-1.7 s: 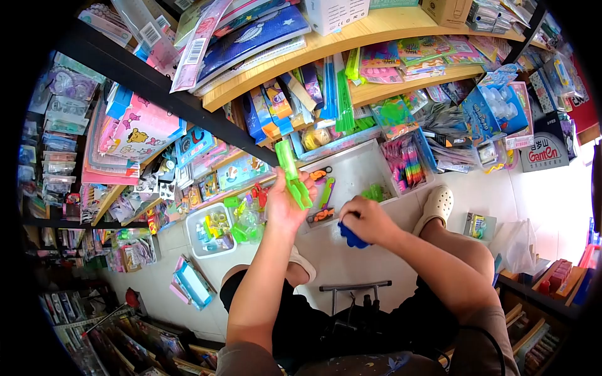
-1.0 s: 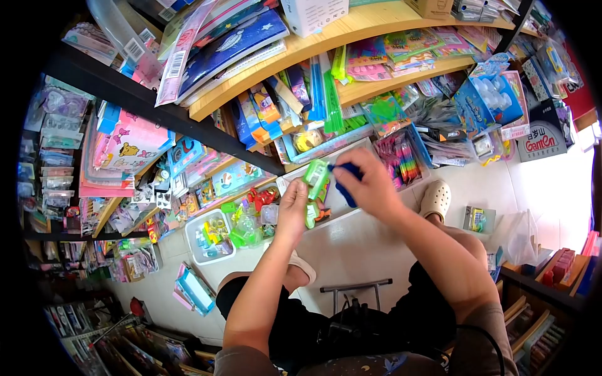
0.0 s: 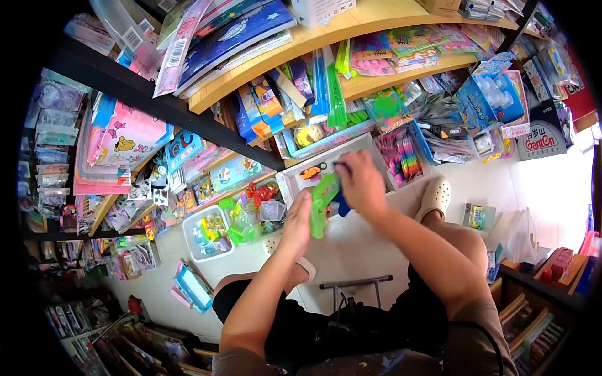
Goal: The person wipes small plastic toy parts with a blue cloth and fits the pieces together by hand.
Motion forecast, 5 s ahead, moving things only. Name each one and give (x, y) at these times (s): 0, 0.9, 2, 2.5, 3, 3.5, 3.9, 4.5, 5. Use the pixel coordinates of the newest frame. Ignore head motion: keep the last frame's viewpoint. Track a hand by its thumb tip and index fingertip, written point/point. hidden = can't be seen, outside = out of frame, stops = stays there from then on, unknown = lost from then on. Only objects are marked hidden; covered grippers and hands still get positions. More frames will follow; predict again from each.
blue cloth: (342, 196) (348, 219) (346, 204) (347, 200) (349, 200) (351, 199) (338, 199) (353, 211) (352, 217)
translucent green toy gun: (323, 200) (321, 200) (318, 201) (313, 199) (319, 203) (324, 205) (327, 210) (330, 228) (324, 229)
left hand: (304, 192)/(319, 190) (332, 211)/(319, 187) (331, 208)/(319, 195) (328, 205)/(313, 193) (330, 209)/(322, 196) (329, 211)/(326, 198) (330, 215)/(327, 206) (330, 222)/(334, 216) (326, 218)/(331, 217)
right hand: (340, 168)/(343, 163) (328, 199)/(331, 186) (339, 208)/(338, 198) (331, 212)/(332, 195) (331, 185)/(339, 175) (339, 189)/(339, 184) (339, 202)/(337, 196) (343, 208)/(340, 200) (342, 210)/(335, 203)

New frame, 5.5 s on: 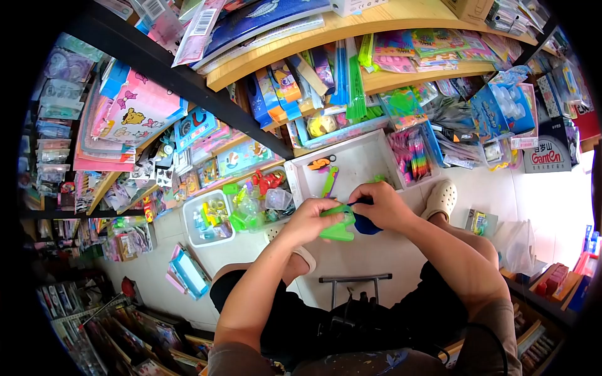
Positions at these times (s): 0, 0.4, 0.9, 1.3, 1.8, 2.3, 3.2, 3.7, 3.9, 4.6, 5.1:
blue cloth: (365, 218) (362, 226) (362, 237) (357, 236) (360, 220) (358, 211) (361, 205) (365, 218) (362, 216) (359, 219) (364, 201)
translucent green toy gun: (337, 224) (332, 225) (327, 235) (325, 236) (333, 230) (327, 214) (336, 213) (337, 219) (335, 218) (340, 220) (332, 210)
left hand: (343, 217)/(347, 211) (336, 208)/(333, 208) (336, 220)/(331, 219) (336, 225)/(336, 219) (339, 216)/(345, 207) (326, 194)/(334, 190) (332, 193)/(341, 190) (339, 200)/(338, 201) (336, 199)/(333, 201) (340, 205)/(334, 206) (328, 195)/(322, 194)
right hand: (356, 209)/(353, 203) (351, 214)/(348, 209) (345, 225)/(344, 221) (343, 226)/(343, 222) (349, 209)/(352, 199) (348, 206)/(344, 201) (355, 199)/(351, 190) (351, 205)/(346, 201) (350, 209)/(346, 204) (353, 203)/(357, 200) (366, 183)/(368, 181)

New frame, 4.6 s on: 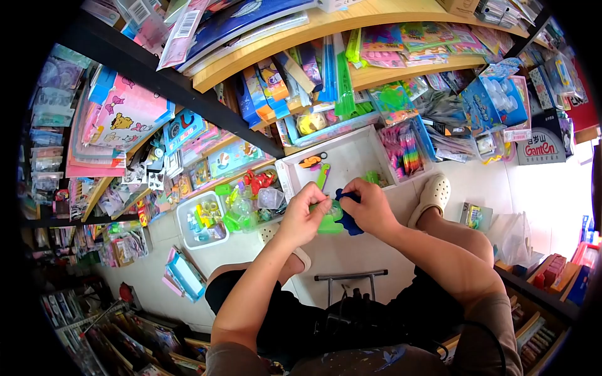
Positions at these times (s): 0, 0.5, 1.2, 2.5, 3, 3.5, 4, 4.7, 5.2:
blue cloth: (350, 216) (354, 197) (356, 186) (348, 196) (369, 183) (358, 193) (339, 217) (340, 232) (385, 206)
translucent green toy gun: (330, 217) (323, 208) (323, 196) (322, 185) (321, 199) (309, 172) (319, 196) (236, 220) (229, 193)
left hand: (330, 202)/(324, 203) (318, 193)/(312, 192) (320, 204)/(318, 189) (316, 206)/(314, 193) (326, 205)/(331, 190) (307, 178)/(301, 166) (315, 192)/(313, 178) (229, 224)/(219, 221) (227, 201)/(217, 198)
right hand: (344, 200)/(347, 196) (357, 180)/(358, 178) (350, 179)/(351, 174) (344, 199)/(346, 188) (333, 211)/(332, 195) (354, 201)/(365, 191) (329, 193)/(334, 193) (324, 220)/(334, 218) (368, 227)/(377, 222)

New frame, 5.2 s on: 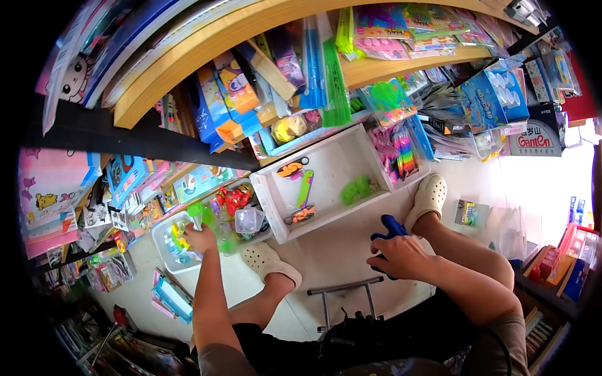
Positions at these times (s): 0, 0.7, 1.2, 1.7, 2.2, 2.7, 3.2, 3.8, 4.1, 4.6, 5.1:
blue cloth: (389, 235) (445, 224) (450, 226) (443, 241) (495, 241) (473, 253) (451, 236) (507, 237) (464, 250) (347, 204) (330, 235)
small green plastic toy case: (354, 192) (354, 192) (355, 185) (364, 218) (357, 260) (342, 263) (340, 257) (374, 258) (367, 254) (337, 249) (307, 217)
small clear plastic wrapper: hidden hidden (354, 173) (376, 195) (518, 186) (487, 229) hidden hidden hidden hidden hidden
left hand: (202, 226)/(190, 224) (365, 181)/(346, 171) (358, 174)/(350, 167) (372, 202)/(372, 203) (365, 243)/(369, 237) (349, 245)/(355, 244) (347, 240)/(352, 240) (367, 233)/(384, 230) (337, 228)/(375, 219) (318, 232)/(336, 217) (296, 217)/(314, 204)
right hand: (371, 263)/(380, 254) (427, 263)/(431, 253) (438, 267)/(442, 255) (432, 235)/(435, 227) (518, 197)/(507, 200) (482, 235)/(477, 239) (472, 223)/(464, 225) (522, 207)/(512, 214) (478, 253)/(442, 246) (352, 187)/(361, 182) (317, 247)/(329, 204)

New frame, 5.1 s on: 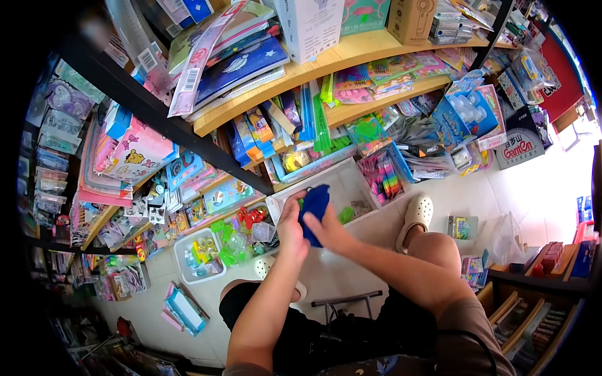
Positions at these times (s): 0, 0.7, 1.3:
blue cloth: (315, 211) (335, 207) (346, 207)
small green plastic toy case: (301, 202) (319, 203) (331, 203)
left hand: (293, 199)/(305, 193) (302, 189)/(316, 184) (313, 189)/(325, 186)
right hand: (305, 215)/(315, 195) (331, 188)/(329, 183) (339, 191)/(339, 202)

